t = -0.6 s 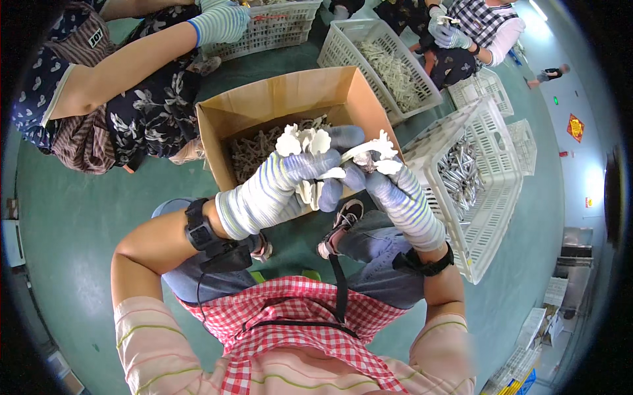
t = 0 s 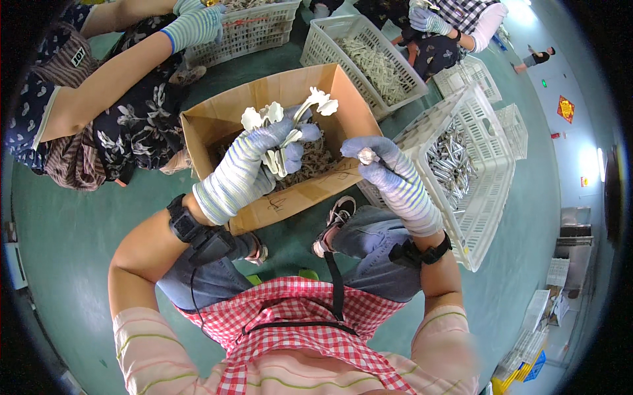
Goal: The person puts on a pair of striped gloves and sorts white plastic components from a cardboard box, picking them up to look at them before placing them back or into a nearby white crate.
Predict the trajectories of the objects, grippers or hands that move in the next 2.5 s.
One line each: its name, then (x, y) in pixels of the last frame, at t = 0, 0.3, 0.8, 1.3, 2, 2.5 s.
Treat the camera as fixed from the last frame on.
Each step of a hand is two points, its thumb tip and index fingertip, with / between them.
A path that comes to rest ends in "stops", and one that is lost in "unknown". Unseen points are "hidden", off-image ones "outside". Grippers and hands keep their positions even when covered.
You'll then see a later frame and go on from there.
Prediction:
bunch of white plastic components: (277, 133) (277, 136) (289, 154) (297, 157) (302, 162) (308, 169)
shiny metal tube: (367, 156) (409, 129) hidden hidden hidden hidden
left hand: (286, 117)/(309, 109) (284, 128)/(301, 122) (298, 145)/(307, 142) (304, 152)/(312, 147) (310, 161)/(317, 157) (318, 173)/(326, 161)
right hand: (364, 163)/(354, 146) (418, 125)/(407, 122) (435, 129)/(413, 125) (337, 162)/(326, 152) (327, 173)/(325, 168) (331, 177)/(329, 174)

